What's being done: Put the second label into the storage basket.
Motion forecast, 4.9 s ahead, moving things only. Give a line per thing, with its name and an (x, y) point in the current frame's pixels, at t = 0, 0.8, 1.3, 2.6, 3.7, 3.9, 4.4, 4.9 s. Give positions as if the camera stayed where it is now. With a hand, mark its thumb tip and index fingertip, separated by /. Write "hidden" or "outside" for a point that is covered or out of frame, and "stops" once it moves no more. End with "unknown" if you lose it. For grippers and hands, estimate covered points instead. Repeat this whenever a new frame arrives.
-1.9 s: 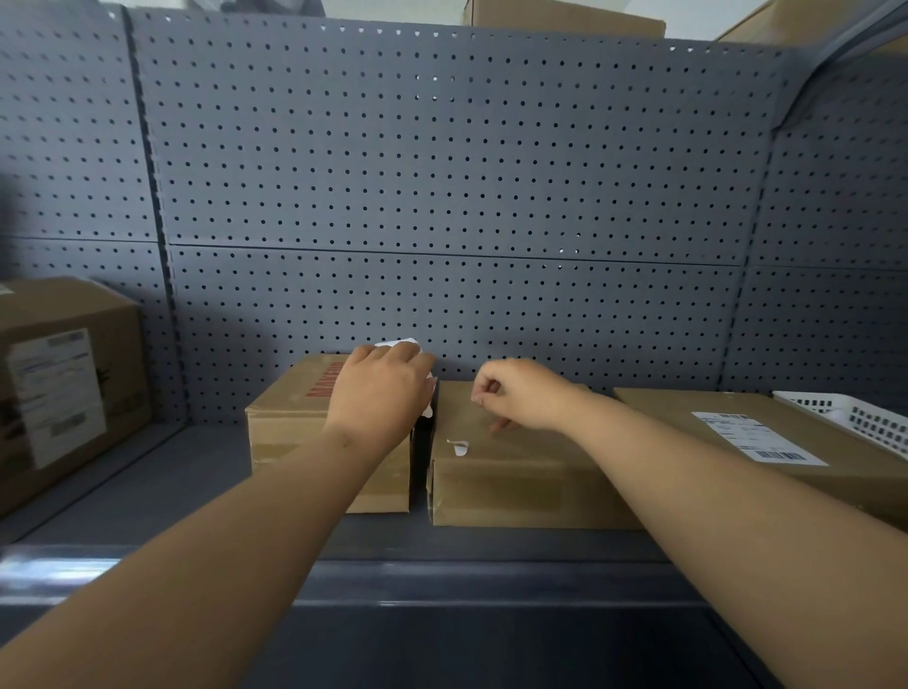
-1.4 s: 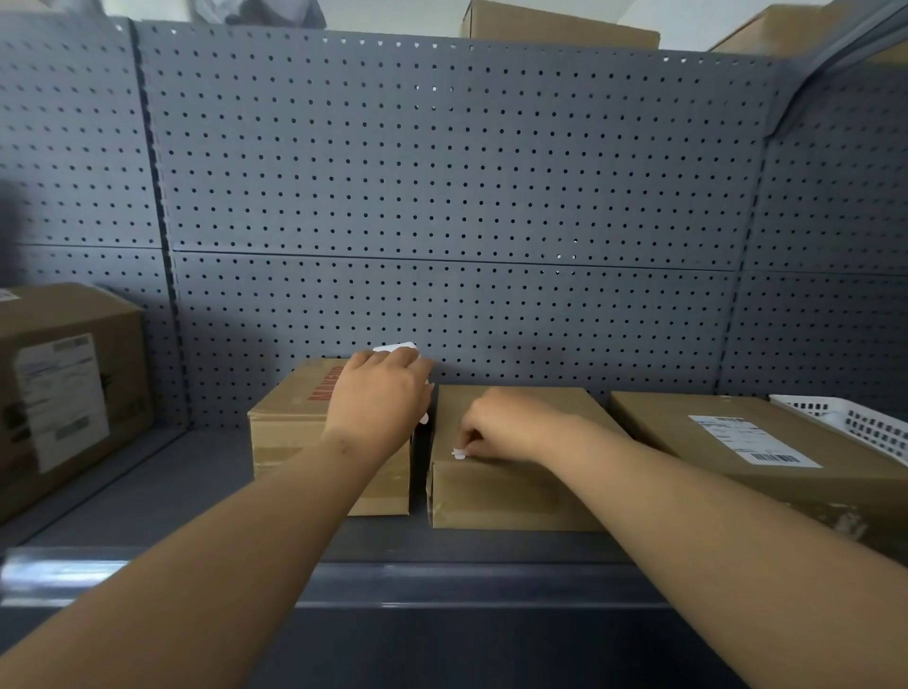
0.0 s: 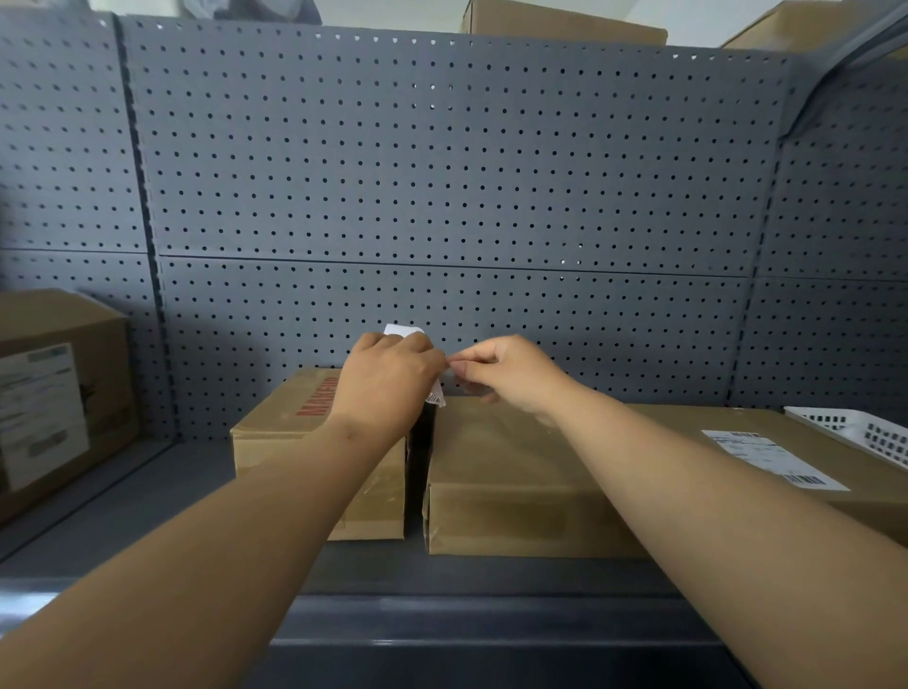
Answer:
crumpled white label: (411, 338) (415, 382) (418, 389) (422, 397) (412, 394) (417, 401) (464, 410) (544, 417)
left hand: (393, 402)/(411, 392) (401, 363)/(395, 376) (405, 376)/(402, 384) (400, 390)/(404, 388) (394, 383)/(393, 391) (402, 383)/(398, 394) (450, 387)/(444, 407) (536, 384)/(524, 403)
right hand: (454, 365)/(445, 363) (463, 411)/(467, 417) (457, 417)/(461, 426) (496, 453)/(501, 458) (459, 441)/(455, 445) (454, 465)/(450, 465) (507, 412)/(503, 419) (554, 386)/(552, 400)

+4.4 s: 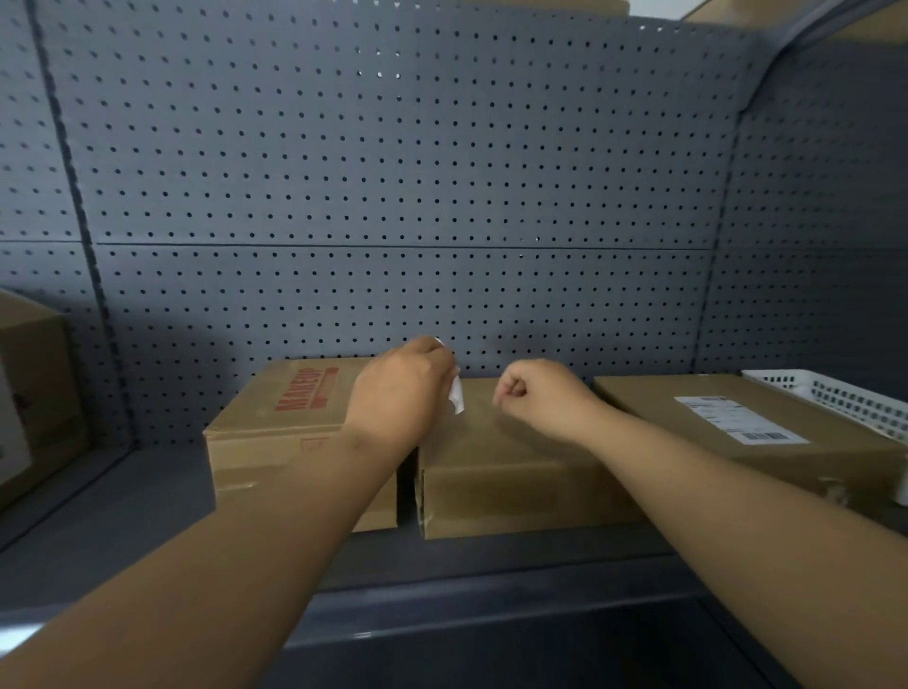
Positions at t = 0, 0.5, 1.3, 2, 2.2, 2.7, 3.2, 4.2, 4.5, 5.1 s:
crumpled white label: (455, 393) (536, 395) (792, 388) (819, 381) (845, 390) (870, 387) (845, 417) (835, 418) (834, 425) (834, 411)
left hand: (440, 371)/(436, 392) (528, 363)/(517, 383) (809, 366)/(807, 361) (826, 365)/(829, 295) (855, 370)/(853, 306) (879, 368)/(866, 338) (861, 386)/(866, 377) (840, 391)/(838, 392) (842, 387)/(838, 387) (862, 371)/(858, 375)
right hand: (498, 393)/(494, 401) (545, 364)/(542, 379) (790, 362)/(768, 369) (812, 359)/(792, 345) (835, 375)/(817, 354) outside (884, 414)/(880, 409) outside/(895, 398) (897, 394)/(886, 394) (888, 389)/(877, 391)

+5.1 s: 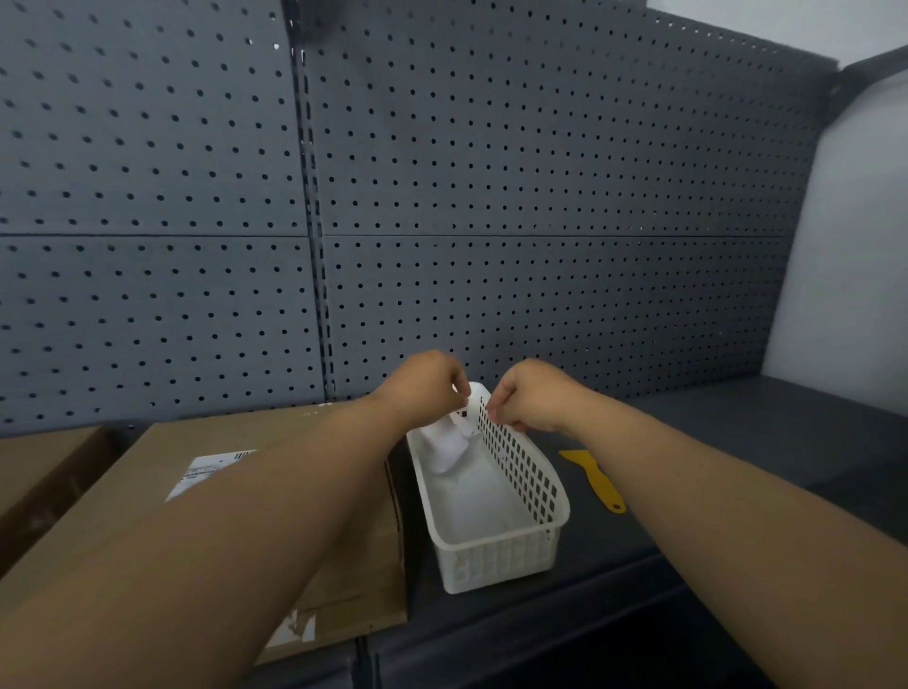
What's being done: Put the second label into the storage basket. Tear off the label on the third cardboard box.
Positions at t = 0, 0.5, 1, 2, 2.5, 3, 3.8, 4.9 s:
white barcode shipping label: (207, 470) (207, 470) (207, 470) (207, 470) (207, 470) (207, 470) (207, 470) (210, 505)
left hand: (465, 392)/(468, 396) (450, 373)/(430, 373) (312, 411)/(296, 389) outside/(3, 485) (137, 499)/(141, 478) (154, 507)/(153, 491) (138, 516)/(142, 502) (133, 527)/(142, 503)
right hand: (488, 414)/(486, 416) (475, 409)/(479, 407) (391, 423)/(407, 419) (193, 473)/(229, 471) (279, 442)/(299, 445) (300, 438)/(295, 452) (300, 443)/(275, 450) (219, 449)/(234, 461)

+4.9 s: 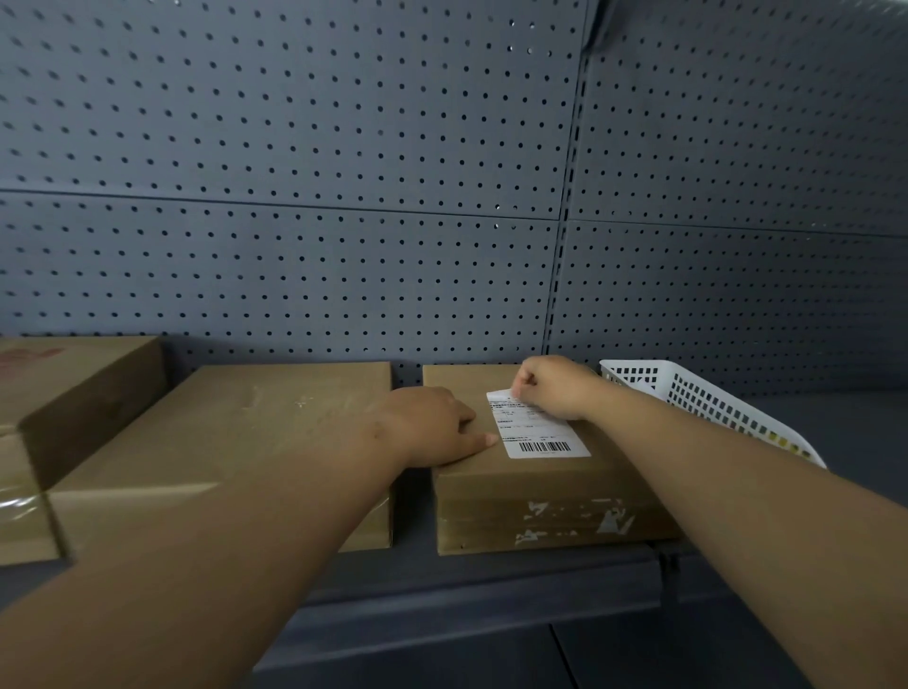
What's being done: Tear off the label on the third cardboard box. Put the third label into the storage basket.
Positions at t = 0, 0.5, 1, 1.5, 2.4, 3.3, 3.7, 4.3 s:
white barcode shipping label: (536, 425) (537, 424) (539, 434) (526, 342) (461, 317) hidden hidden hidden
left hand: (496, 431)/(466, 419) (495, 433)/(463, 427) (495, 432)/(466, 421) (495, 432)/(460, 391) (428, 308)/(422, 333) (442, 409)/(463, 389) (457, 424)/(469, 409) (437, 404)/(455, 379)
right hand: (513, 387)/(515, 398) (497, 396)/(497, 349) (528, 387)/(517, 393) (539, 279)/(531, 288) (560, 275)/(559, 265) (506, 443)/(508, 438) (512, 436)/(521, 448) (504, 439)/(523, 446)

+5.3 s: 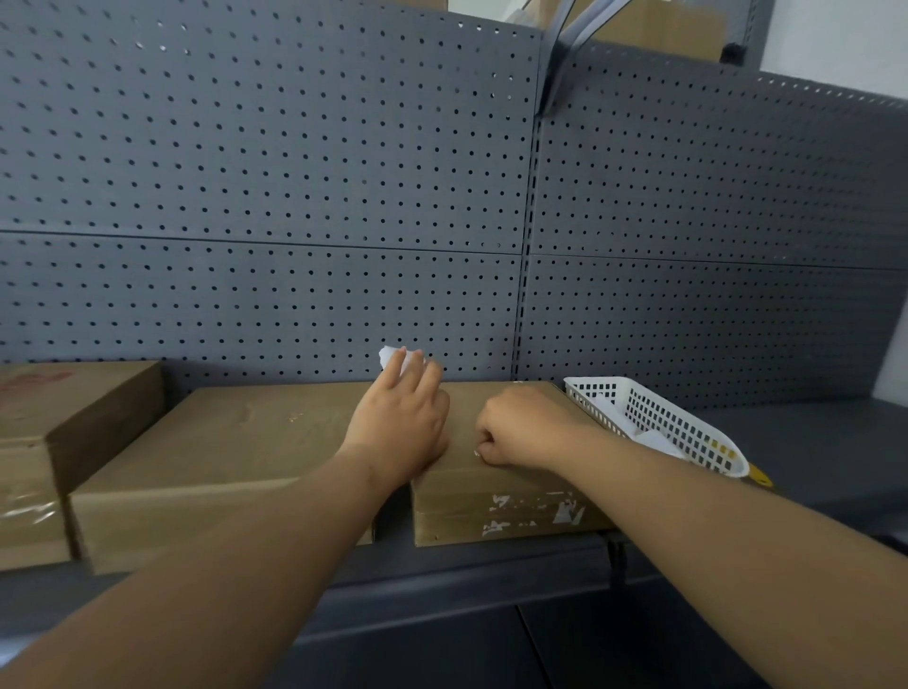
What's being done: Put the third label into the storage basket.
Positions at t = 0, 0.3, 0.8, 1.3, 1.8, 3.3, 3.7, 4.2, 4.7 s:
white barcode shipping label: (393, 357) (391, 362) (390, 365) (393, 370) (394, 375) (398, 381) stops
thin white label strip: (491, 454) (491, 454) (491, 454) (491, 454) (491, 454) (515, 451) (516, 453) (527, 451) (537, 451)
left hand: (440, 421)/(420, 386) (444, 410)/(428, 382) (427, 423)/(411, 405) (421, 439)/(411, 421) (441, 414)/(437, 390) (442, 419)/(440, 393) stops
right hand: (479, 442)/(495, 455) (478, 448)/(481, 448) (479, 448)/(492, 452) (482, 441)/(491, 444) (481, 452)/(482, 448) (522, 433)/(528, 448) (508, 444)/(524, 452) (520, 446)/(524, 451) (537, 436)/(543, 448)

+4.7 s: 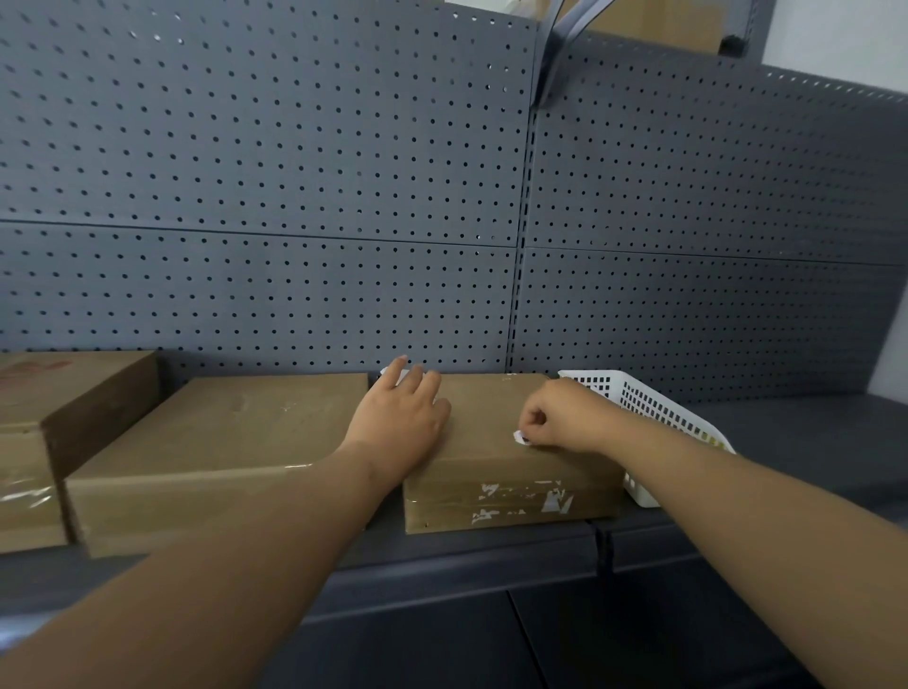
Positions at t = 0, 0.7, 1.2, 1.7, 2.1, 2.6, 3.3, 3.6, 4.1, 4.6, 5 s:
white barcode shipping label: (393, 372) (395, 372) (430, 357) (409, 335) (355, 335) (357, 351) (337, 342) (341, 338) (342, 341) (353, 347) (359, 352)
left hand: (432, 407)/(434, 387) (430, 411)/(434, 393) (450, 416)/(444, 381) (404, 396)/(430, 385) (359, 412)/(375, 390) (355, 423)/(374, 403) (354, 407)/(362, 391) (370, 384)/(376, 374) (371, 387)/(374, 379) (387, 382)/(395, 371) (394, 383)/(401, 377)
right hand: (527, 427)/(534, 438) (542, 421)/(547, 435) (470, 380)/(498, 402) (464, 380)/(449, 376) (464, 415)/(471, 430) (435, 406)/(443, 414) (418, 399)/(422, 409) (414, 393)/(416, 405) (454, 396)/(449, 400) (448, 428)/(451, 435) (527, 420)/(532, 436)

